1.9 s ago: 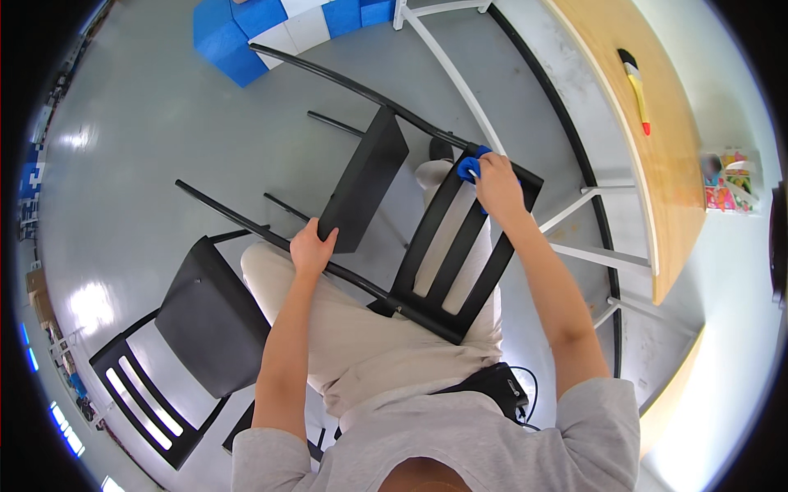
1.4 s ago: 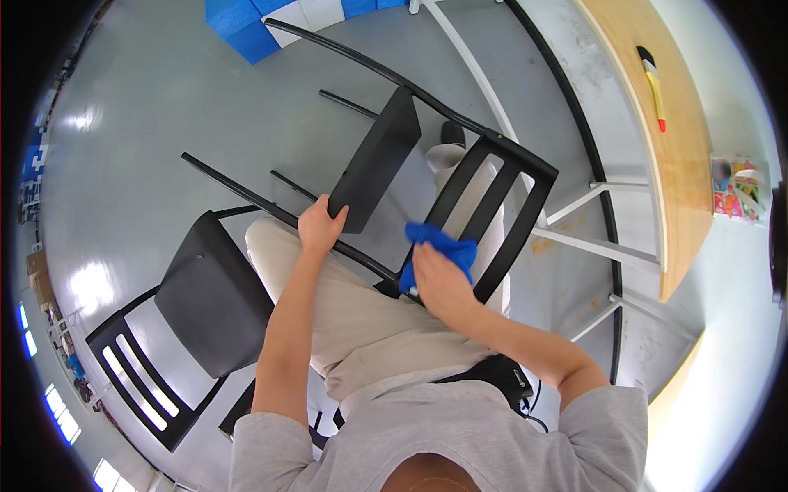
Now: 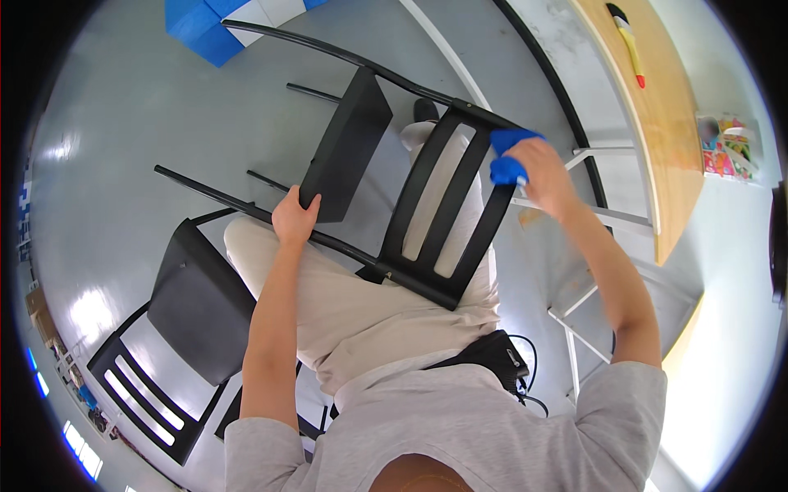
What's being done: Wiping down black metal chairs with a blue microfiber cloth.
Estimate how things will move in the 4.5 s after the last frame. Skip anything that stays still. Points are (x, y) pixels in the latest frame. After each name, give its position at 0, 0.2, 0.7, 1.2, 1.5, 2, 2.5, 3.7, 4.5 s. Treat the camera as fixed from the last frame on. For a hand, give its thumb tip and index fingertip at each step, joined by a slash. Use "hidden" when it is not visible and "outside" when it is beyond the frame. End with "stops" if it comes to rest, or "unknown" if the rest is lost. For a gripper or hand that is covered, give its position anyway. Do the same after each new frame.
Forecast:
black metal chair with slatted back: (348, 145) (346, 141) (336, 136) (304, 120) (304, 120) (328, 136) (313, 111) (317, 143) (343, 140)
blue microfiber cloth: (512, 155) (525, 152) (515, 133) (399, 177) (384, 113) (368, 101) (351, 144) (297, 186) (187, 116)
left hand: (319, 196)/(303, 197) (318, 200)/(302, 203) (319, 198)/(303, 201) (364, 175)/(355, 157) (375, 111)/(365, 95) (361, 135)/(356, 100) (335, 173)/(338, 139) (299, 187)/(266, 188) (169, 123)/(171, 121)
right hand: (519, 189)/(507, 171) (523, 171)/(521, 150) (496, 136)/(499, 134) (409, 183)/(400, 154) (501, 173)/(527, 144) (499, 186)/(491, 184) (499, 178)/(492, 177) (552, 165)/(545, 159) (566, 177)/(559, 174)

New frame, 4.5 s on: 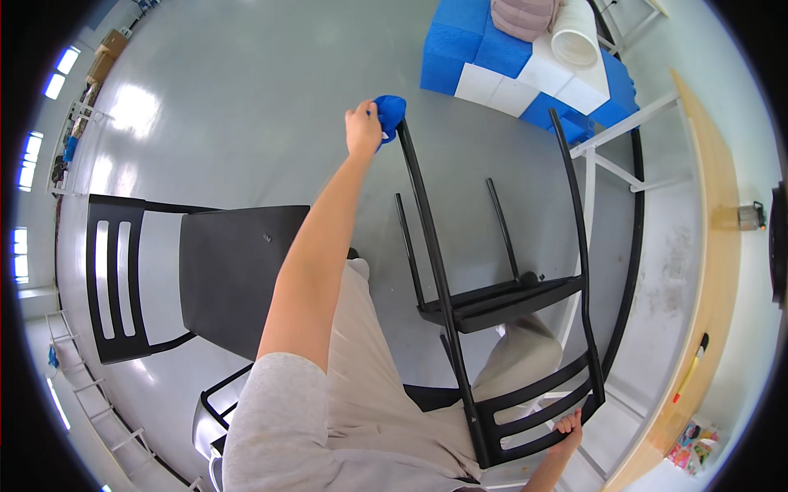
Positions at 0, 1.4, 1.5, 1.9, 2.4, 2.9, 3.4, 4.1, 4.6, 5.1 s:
black metal chair with slatted back: (502, 305) (508, 302) (509, 303) (520, 304) (543, 315) (577, 341) (602, 343) (563, 358) (558, 328) (569, 315)
blue microfiber cloth: (388, 116) (408, 126) (408, 137) (425, 252) (477, 308) (499, 281) (496, 313) (441, 76) (566, 212) (490, 154)
left hand: (371, 103)/(370, 101) (424, 141)/(400, 132) (425, 148)/(405, 145) (441, 268)/(424, 251) (467, 326)/(478, 301) (510, 275)/(492, 274) (503, 292)/(503, 296) (440, 91)/(437, 79) (577, 223)/(578, 208) (499, 152)/(492, 141)
right hand: (582, 413)/(579, 409) (577, 407)/(575, 404) (576, 407)/(574, 406) (581, 404)/(577, 402) (578, 400)/(575, 397) (596, 402)/(590, 399) (624, 436)/(614, 430) (602, 450)/(595, 445) stops

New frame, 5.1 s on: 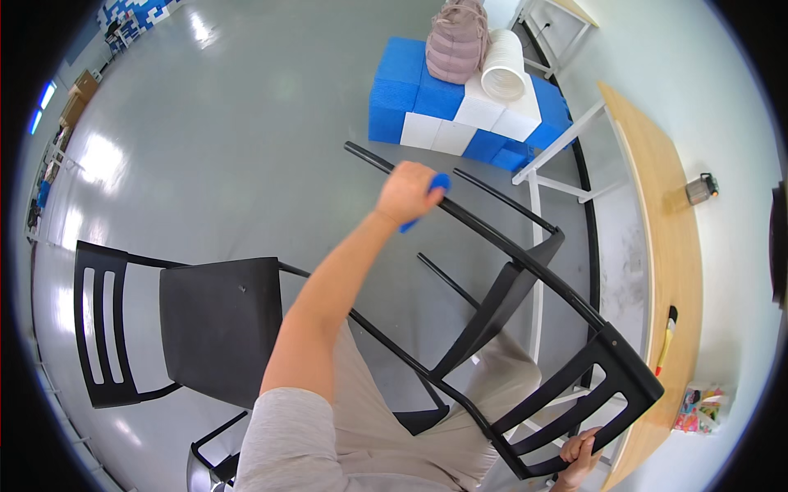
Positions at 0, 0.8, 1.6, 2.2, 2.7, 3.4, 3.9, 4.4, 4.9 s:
black metal chair with slatted back: (499, 305) (493, 305) (504, 316) (503, 317) (494, 315) (486, 302) (491, 317) (499, 317) (501, 323)
blue microfiber cloth: (430, 193) (471, 216) (508, 251) (447, 211) (450, 215) (372, 195) (485, 264) (432, 355) (468, 306)
left hand: (437, 190)/(430, 181) (487, 210)/(472, 213) (506, 251)/(513, 236) (450, 218)/(459, 207) (451, 214)/(456, 203) (385, 182)/(377, 183) (477, 282)/(491, 266) (427, 370)/(446, 359) (467, 324)/(482, 309)
right hand: (595, 437)/(584, 435) (594, 437)/(578, 436) (578, 437)/(563, 439) (575, 436)/(560, 440) (575, 437)/(562, 442) (571, 448)/(557, 449) (570, 443)/(557, 447) (576, 438)/(563, 441) (569, 438)/(554, 444)

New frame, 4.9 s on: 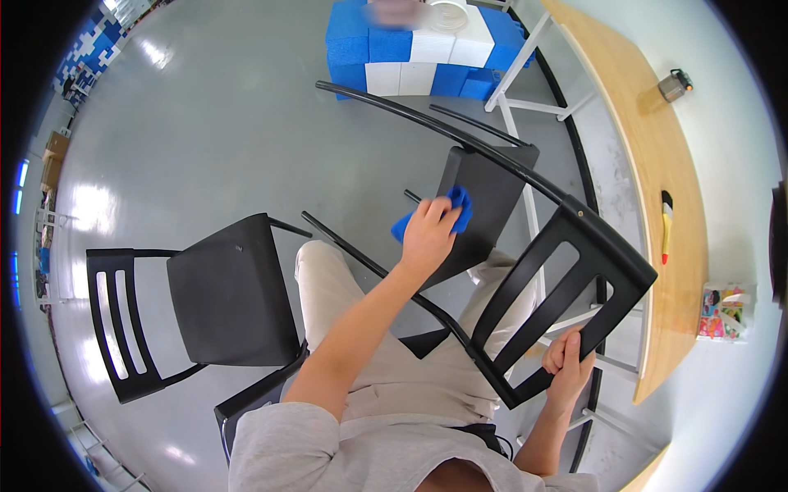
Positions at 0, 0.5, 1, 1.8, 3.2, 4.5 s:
black metal chair with slatted back: (475, 215) (475, 209) (476, 202) (474, 215) (426, 228) (399, 244)
blue microfiber cloth: (446, 212) (435, 223) (418, 240) (420, 284) (430, 211) (461, 218)
left hand: (450, 231)/(459, 211) (438, 238)/(445, 222) (424, 256)/(430, 241) (415, 263)/(413, 263) (435, 187)/(433, 189) (479, 191)/(472, 197)
right hand: (578, 332)/(563, 341) (575, 318)/(560, 325) (589, 296)/(576, 306) (600, 285)/(594, 295) (623, 294)/(615, 288) (549, 384)/(558, 380)

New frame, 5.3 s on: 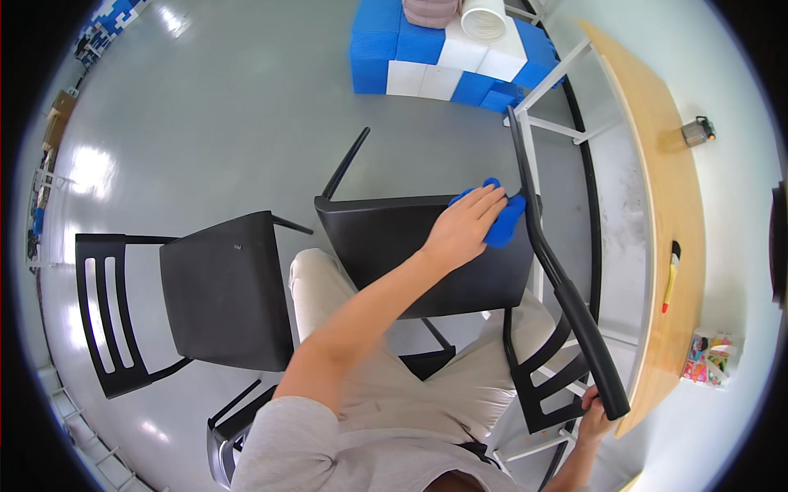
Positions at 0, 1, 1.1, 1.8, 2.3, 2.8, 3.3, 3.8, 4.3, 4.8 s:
black metal chair with slatted back: (428, 255) (436, 244) (445, 242) (463, 228) (451, 219) (454, 216) (439, 187) (432, 208) (412, 237) (447, 241)
blue microfiber cloth: (496, 214) (465, 235) (380, 212) (383, 184) (354, 199) (351, 193) (322, 171) (297, 224) (298, 283) (373, 286)
left hand: (481, 222)/(498, 196) (470, 255)/(489, 235) (383, 228)/(395, 198) (380, 201)/(389, 170) (359, 173)/(361, 191) (354, 169)/(358, 180) (327, 143)/(331, 156) (324, 198)/(318, 202) (342, 281)/(326, 274) (412, 293)/(396, 275)
right hand: (597, 396)/(588, 398) (588, 378)/(595, 376) (603, 366)/(602, 368) (620, 342)/(600, 356) (618, 338)/(600, 352) (633, 352)/(617, 359) (632, 317)/(620, 320) (633, 314)/(629, 312) (610, 265)/(620, 263) (610, 211)/(628, 210)

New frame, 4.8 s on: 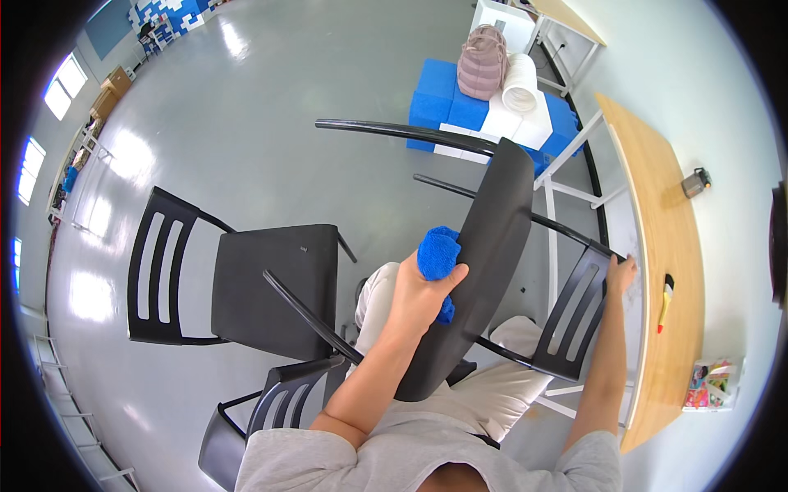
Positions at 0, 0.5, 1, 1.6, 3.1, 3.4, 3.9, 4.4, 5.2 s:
black metal chair with slatted back: (480, 264) (497, 296) (502, 305) (520, 311) (525, 316) (521, 313) (515, 261) (534, 258) (557, 282)
blue microfiber cloth: (440, 263) (470, 310) (535, 174) (337, 122) (514, 184) (380, 133) (413, 260) (378, 295) (245, 243)
left hand: (466, 268)/(455, 259) (492, 319)/(478, 302) (538, 201)/(533, 152) (344, 128)/(340, 129) (532, 214)/(527, 165) (394, 149)/(385, 126) (418, 278)/(407, 247) (376, 310)/(379, 285) (227, 254)/(236, 249)
right hand: (613, 255)/(628, 254) (557, 161)/(538, 192) (568, 174)/(545, 191) (581, 185)/(562, 216) (584, 187)/(563, 219) (582, 188)/(564, 209) (593, 135)/(571, 140) (621, 132)/(601, 127) (657, 157)/(632, 176)

